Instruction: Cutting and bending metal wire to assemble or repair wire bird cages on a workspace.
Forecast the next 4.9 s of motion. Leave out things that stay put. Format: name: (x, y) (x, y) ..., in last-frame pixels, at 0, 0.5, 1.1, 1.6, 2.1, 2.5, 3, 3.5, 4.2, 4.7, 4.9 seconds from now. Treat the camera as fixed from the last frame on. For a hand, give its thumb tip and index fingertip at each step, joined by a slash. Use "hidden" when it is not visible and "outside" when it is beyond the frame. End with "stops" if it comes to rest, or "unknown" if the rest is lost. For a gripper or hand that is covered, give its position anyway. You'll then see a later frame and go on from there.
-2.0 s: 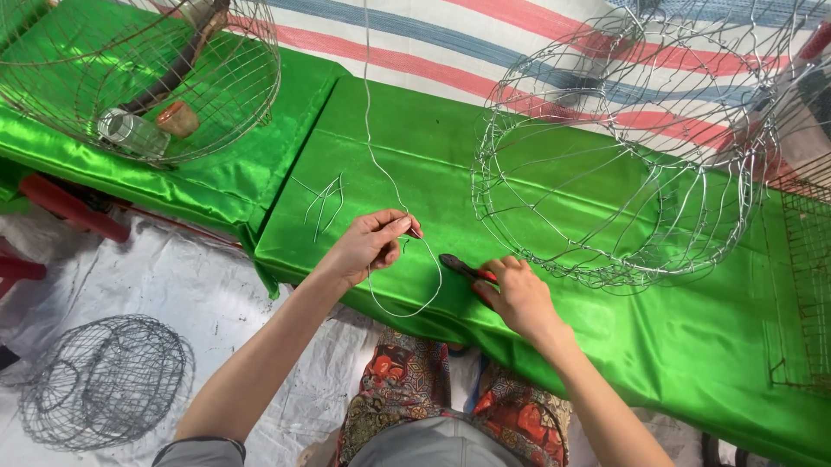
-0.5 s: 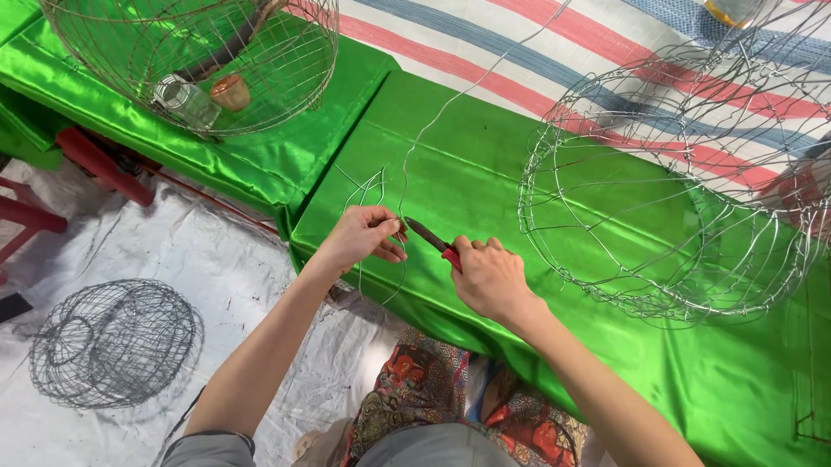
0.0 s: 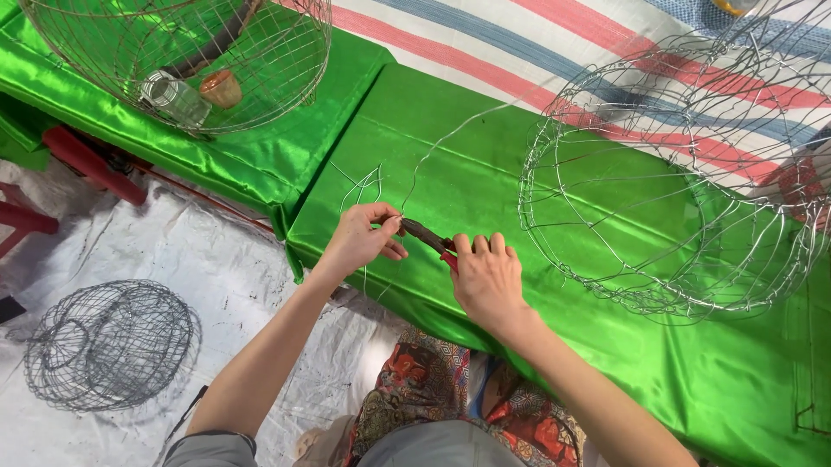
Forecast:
red-handled cutting pliers: (443, 248) (451, 249) (449, 250) (431, 252) (447, 253) (463, 245) (498, 261) (500, 257) (497, 256) stops
long silver wire with looped end: (417, 169) (435, 175) (442, 183) (440, 183) (472, 203) (498, 205) (530, 228) (527, 226) (526, 229) stops
left hand: (397, 221)/(405, 228) (405, 226)/(411, 230) (409, 231)/(418, 236) (397, 230)/(401, 231) (421, 207)/(426, 195) (487, 272)/(472, 257) (534, 289)/(511, 275) (542, 280)/(511, 274) (523, 267)/(503, 274) (514, 267)/(499, 274) (515, 268)/(499, 274)
right hand: (458, 270)/(462, 250) (462, 271)/(466, 243) (450, 265)/(467, 259) (436, 269)/(449, 265) (449, 278)/(453, 270) (445, 271)/(458, 258) (472, 286)/(482, 270) (476, 287)/(485, 273) (471, 279)/(478, 270) (472, 274)/(476, 268) (472, 271)/(474, 268)

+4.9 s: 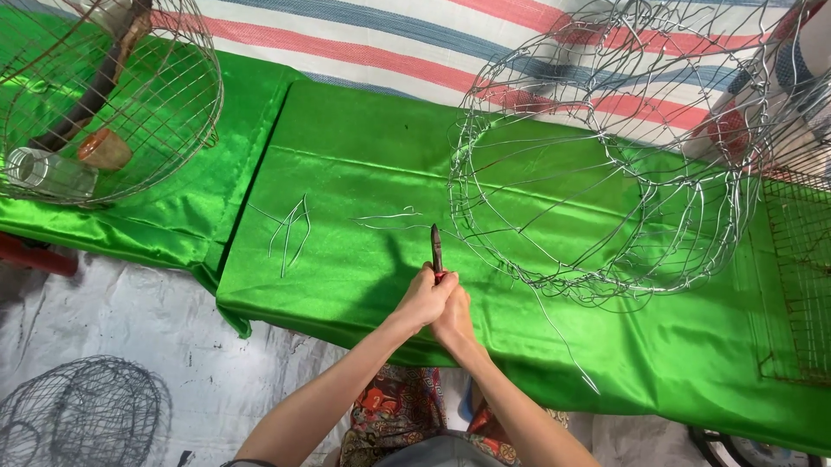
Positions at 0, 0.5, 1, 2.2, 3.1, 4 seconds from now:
red-handled cutting pliers: (438, 269) (438, 270) (434, 273) (444, 305) (435, 312) (439, 296)
long silver wire with looped end: (461, 240) (461, 244) (454, 237) (462, 248) (452, 257) (452, 247)
left hand: (460, 282)/(448, 289) (460, 281)/(449, 289) (431, 254)/(431, 271) (397, 242)/(411, 244) (383, 244)/(403, 250) (387, 234)/(404, 241)
right hand: (420, 293)/(422, 287) (422, 292)/(424, 291) (424, 289)/(422, 292) (426, 301)/(420, 322) (422, 318)/(409, 334) (426, 299)/(419, 322)

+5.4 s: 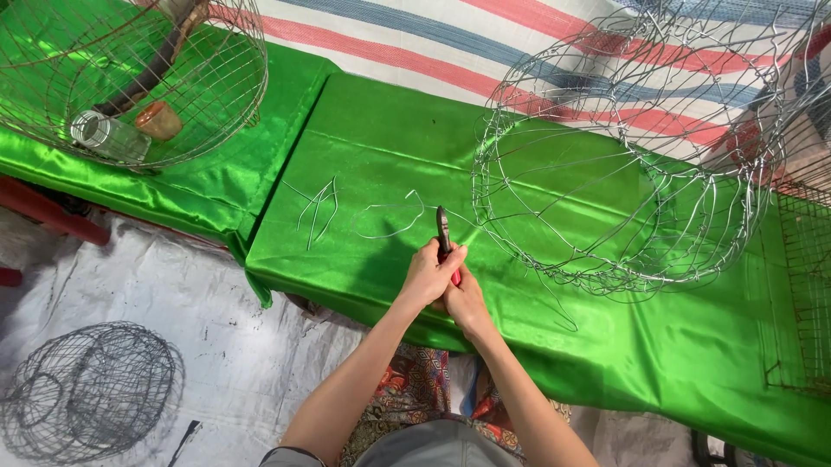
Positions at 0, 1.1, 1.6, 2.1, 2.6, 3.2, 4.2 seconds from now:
red-handled cutting pliers: (448, 257) (441, 249) (452, 246) (453, 246) (457, 247) (466, 287) (465, 318)
long silver wire with looped end: (467, 221) (459, 215) (472, 215) (473, 214) (476, 211) (477, 248) (490, 268)
left hand: (467, 248)/(457, 255) (472, 263)/(458, 268) (477, 258)/(457, 266) (475, 260)/(457, 267) (485, 257)/(467, 265) (408, 214)/(434, 218) (409, 224)/(421, 236)
right hand: (438, 270)/(434, 275) (434, 268)/(430, 273) (438, 269)/(434, 277) (439, 270)/(433, 283) (444, 273)/(437, 290) (454, 301)/(441, 304) (458, 334)/(416, 340)

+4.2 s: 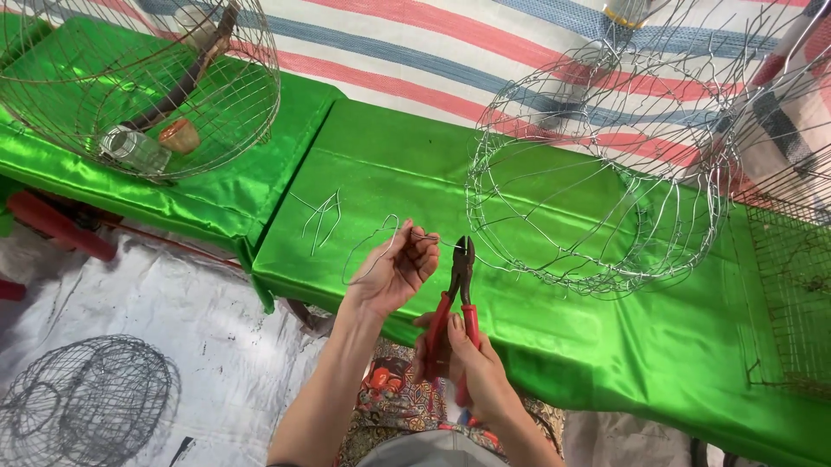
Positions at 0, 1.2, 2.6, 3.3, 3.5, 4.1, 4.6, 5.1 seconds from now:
red-handled cutting pliers: (458, 304) (437, 260) (429, 266) (432, 255) stops
long silver wire with looped end: (482, 261) (450, 230) (443, 245) (446, 233) stops
left hand: (409, 224)/(419, 234) (394, 219)/(412, 218) (395, 230)/(409, 229) (468, 272)/(425, 250) (468, 275)/(428, 252) (468, 266)/(440, 266) (459, 260)/(442, 270) (454, 258)/(439, 268)
right hand: (453, 317)/(414, 325) (420, 273)/(432, 272) (415, 271)/(423, 295) (427, 277)/(424, 285) (425, 274)/(422, 280) stops

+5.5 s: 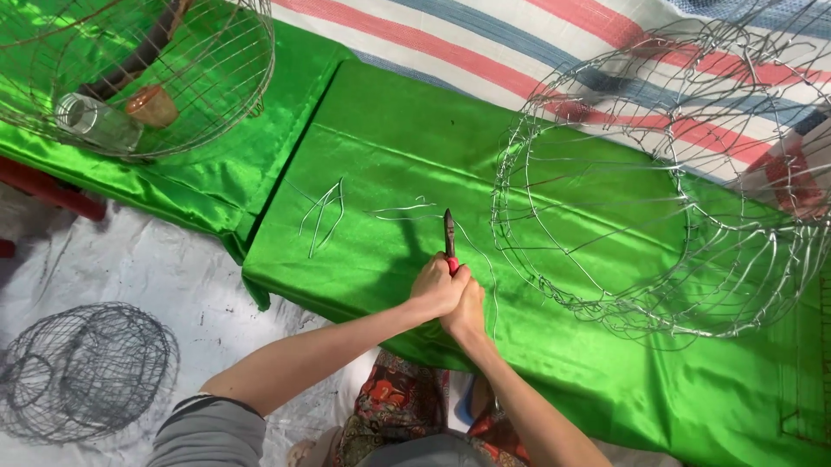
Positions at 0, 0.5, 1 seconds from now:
red-handled cutting pliers: (451, 258) (437, 261) (448, 296)
long silver wire with looped end: (469, 240) (457, 243) (468, 270)
left hand: (468, 271)/(453, 278) (469, 264)/(454, 279) (406, 237)/(434, 238)
right hand: (430, 293)/(432, 287) (424, 293)/(427, 283) (432, 334)/(420, 315)

